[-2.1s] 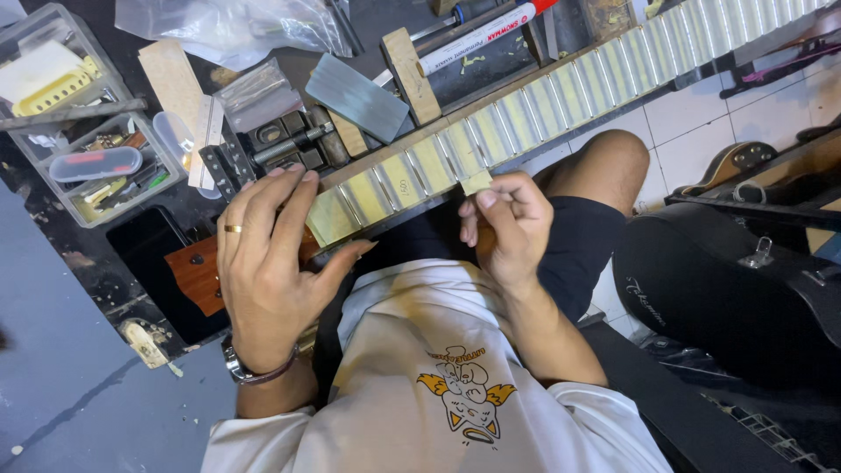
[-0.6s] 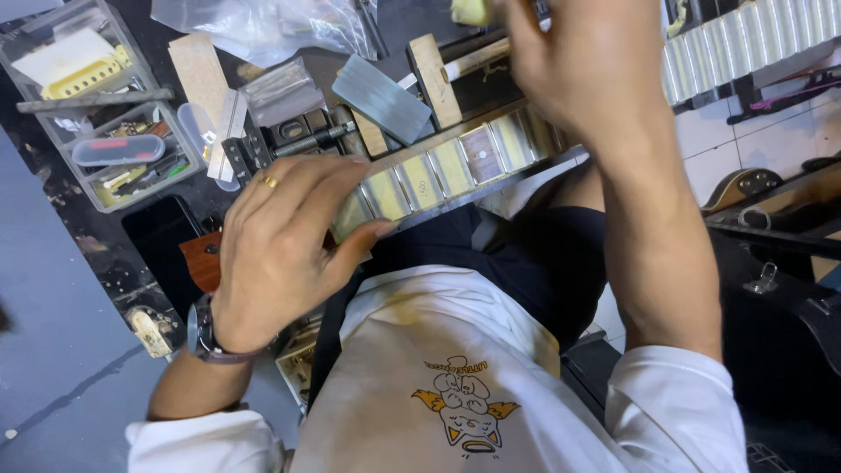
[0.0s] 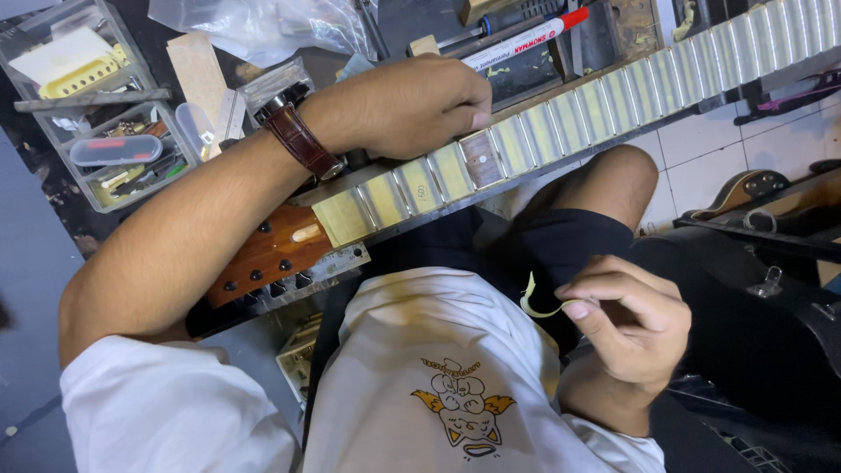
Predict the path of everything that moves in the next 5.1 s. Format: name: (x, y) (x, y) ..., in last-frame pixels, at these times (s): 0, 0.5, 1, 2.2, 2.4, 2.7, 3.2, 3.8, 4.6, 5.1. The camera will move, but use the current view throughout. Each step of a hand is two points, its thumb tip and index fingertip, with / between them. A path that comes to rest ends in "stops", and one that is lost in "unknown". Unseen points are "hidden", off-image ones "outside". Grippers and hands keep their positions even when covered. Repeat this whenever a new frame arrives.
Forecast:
yellow masking tape, strip or wad: (528, 297) (520, 294) (503, 267) (496, 267) (496, 264) (490, 262) (485, 258) (485, 261) (476, 259) (496, 259)
yellow masking tape strip: (513, 146) (513, 146) (513, 146) (513, 146) (513, 146) (514, 148) (515, 150) (518, 140) (526, 106) (503, 101)
left hand: (476, 110)/(460, 135) (491, 121)/(471, 126) (502, 217)/(494, 232) (482, 280)/(476, 278) (480, 279)/(475, 277) (477, 280)/(474, 282) (476, 272)/(470, 270) (474, 276)/(467, 272) (465, 276)/(463, 270) (486, 279)/(484, 263)
right hand: (569, 297)/(567, 293) (554, 296)/(552, 293) (529, 266)/(528, 261) (532, 171)/(532, 184) (531, 174)/(531, 187) (532, 185)/(531, 198) (540, 186)/(554, 174) (536, 170)/(534, 157) (553, 80)/(560, 82) (576, 90)/(570, 99)

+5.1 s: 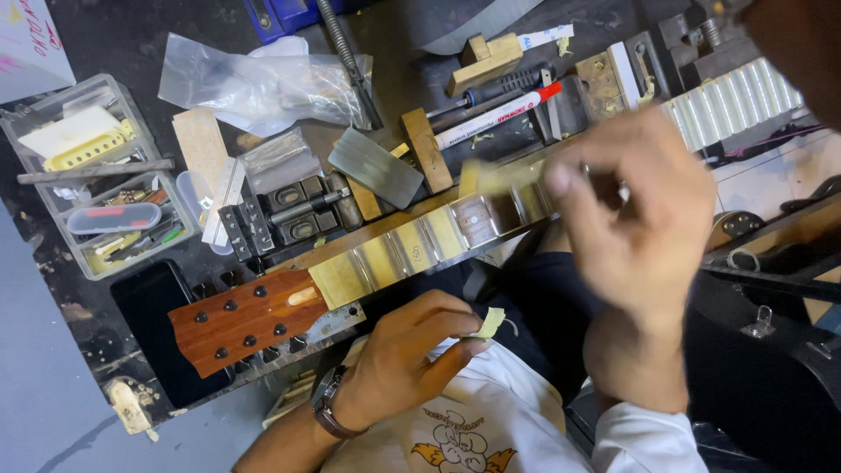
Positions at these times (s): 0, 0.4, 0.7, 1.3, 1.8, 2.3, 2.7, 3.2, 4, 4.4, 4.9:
yellow masking tape, strip or wad: (490, 323) (482, 338) (497, 333) (507, 341) (495, 337) (499, 333) (503, 334) (491, 344) (495, 359) (486, 359) (481, 351)
left hand: (482, 344)/(478, 327) (488, 349)/(464, 329) (490, 340)/(476, 325) (501, 343)/(500, 337) (494, 346)/(478, 340) (498, 342)/(486, 338) (503, 343)/(490, 338) (489, 343)/(475, 336) (453, 277)/(451, 265) (438, 183)/(458, 205) (440, 194)/(465, 202)
right hand: (555, 168)/(550, 174) (509, 349)/(503, 340) (502, 364)/(510, 319) (507, 346)/(509, 320) (552, 310)/(584, 309) (511, 311)/(552, 302) (541, 237)/(545, 234) (504, 354)/(486, 328) (494, 368)/(492, 370) (483, 370)/(483, 371) (476, 358)/(480, 363)

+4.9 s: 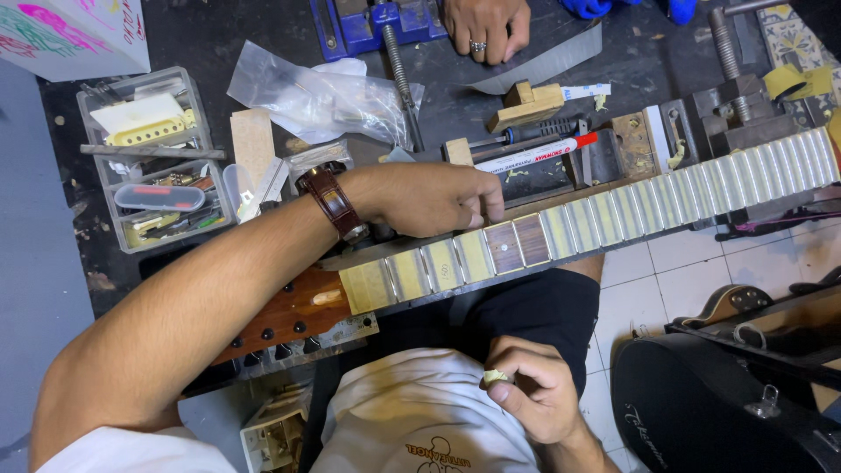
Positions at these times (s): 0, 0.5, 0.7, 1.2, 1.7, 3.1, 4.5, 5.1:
yellow masking tape, strip or wad: (494, 377) (489, 368) (501, 350) hidden hidden hidden (485, 344) (468, 327)
yellow masking tape strip: (473, 256) (473, 256) (473, 256) (475, 254) (479, 259) (442, 155) hidden hidden
white marker with red cap: (536, 154) (536, 154) (542, 148) (519, 121) stops
left hand: (473, 218)/(494, 230) (515, 194)/(495, 206) (508, 182)/(483, 188) (489, 359)/(465, 335) (471, 303)/(474, 295) (425, 148)/(421, 156) (452, 382)/(431, 372) (438, 343)/(439, 332)
right hand: (490, 383)/(490, 390) (483, 375)/(485, 381) (495, 356)/(490, 363) (487, 283)/(485, 288) (497, 286)/(500, 302) (530, 318)/(513, 315) (487, 308)/(489, 342) (467, 289)/(467, 302)

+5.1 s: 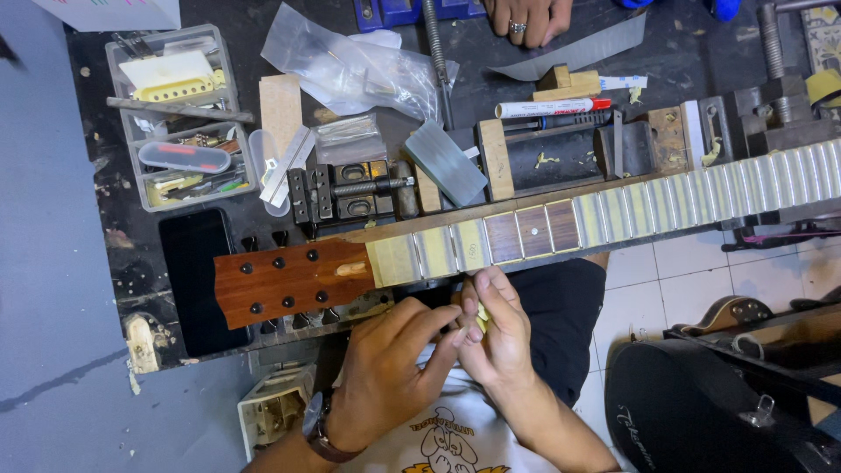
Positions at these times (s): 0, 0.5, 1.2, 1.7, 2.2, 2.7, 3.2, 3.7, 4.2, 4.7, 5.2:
yellow masking tape, strip or wad: (481, 317) (476, 316) (475, 321) (480, 321) (529, 339) (531, 325) stops
left hand: (457, 329)/(458, 318) (466, 324)/(464, 317) (460, 323)/(464, 306) (450, 297)/(453, 287) (472, 283)/(472, 278) (456, 230)/(461, 248) (449, 133)/(447, 172) (471, 186)/(498, 179) (459, 208)/(453, 228) (467, 210)/(458, 222) (483, 246)/(461, 256)
right hand: (483, 279)/(482, 292) (482, 280)/(482, 300) (468, 283)/(468, 299) (476, 288)/(484, 298) (501, 323)/(503, 314) (506, 311)/(505, 304) (505, 312)/(506, 306) (502, 310)/(502, 305) stops

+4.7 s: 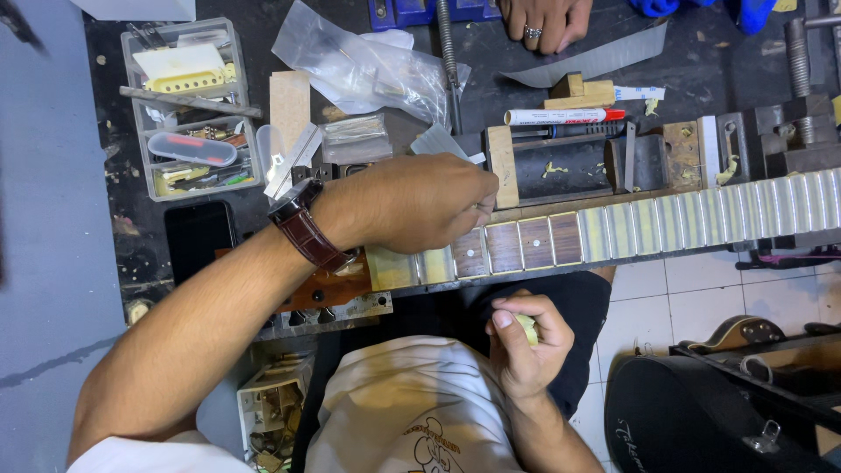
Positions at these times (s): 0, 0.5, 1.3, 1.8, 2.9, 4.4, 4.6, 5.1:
yellow masking tape, strip or wad: (526, 328) (525, 330) (509, 357) (456, 344) (463, 308) (491, 330) (492, 334) (489, 345)
yellow masking tape strip: (438, 265) (438, 265) (438, 265) (438, 265) (438, 265) (421, 195) (433, 204) (425, 118)
left hand: (473, 212)/(464, 223) (487, 248)/(464, 257) (481, 355)/(465, 359) (485, 401)/(510, 393) (390, 377)/(404, 354) (408, 208)/(415, 235) (435, 171)/(410, 185) (391, 101)/(397, 133)
right hand: (499, 313)/(501, 307) (499, 315)/(499, 310) (483, 356)/(484, 347) (478, 328)/(475, 344) (466, 275)/(468, 286) (488, 295)/(482, 297) (490, 300)/(486, 303) (487, 313)/(480, 310)

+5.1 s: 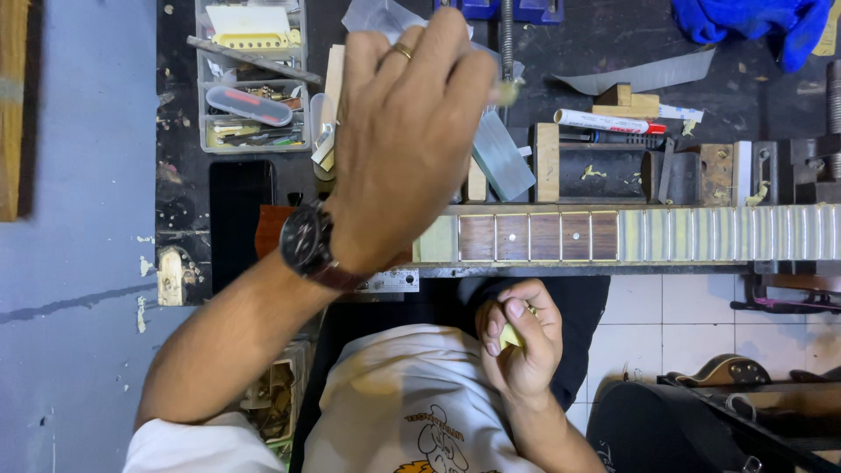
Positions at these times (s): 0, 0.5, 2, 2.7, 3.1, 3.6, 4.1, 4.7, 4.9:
yellow masking tape, strip or wad: (510, 335) (492, 349) (456, 312) (466, 319) (474, 318) (479, 318) (457, 317) (444, 313) (447, 315)
yellow masking tape strip: (440, 240) (440, 240) (440, 240) (440, 228) (441, 223) (447, 123) (406, 187) hidden hidden
left hand: (470, 75)/(470, 107) (465, 343)/(471, 345) (433, 278)/(444, 259) (448, 275)/(448, 262) (449, 253)/(450, 254) (443, 111)/(432, 127) (416, 156)/(432, 147) (407, 277)/(414, 271) (413, 292)/(413, 287)
right hand: (512, 303)/(505, 300) (488, 362)/(480, 351) (462, 278)/(451, 268) (468, 291)/(461, 289) (474, 290)/(466, 288) (479, 292)/(472, 291) (453, 283)/(447, 276) (445, 280)/(436, 265) (450, 285)/(439, 269)

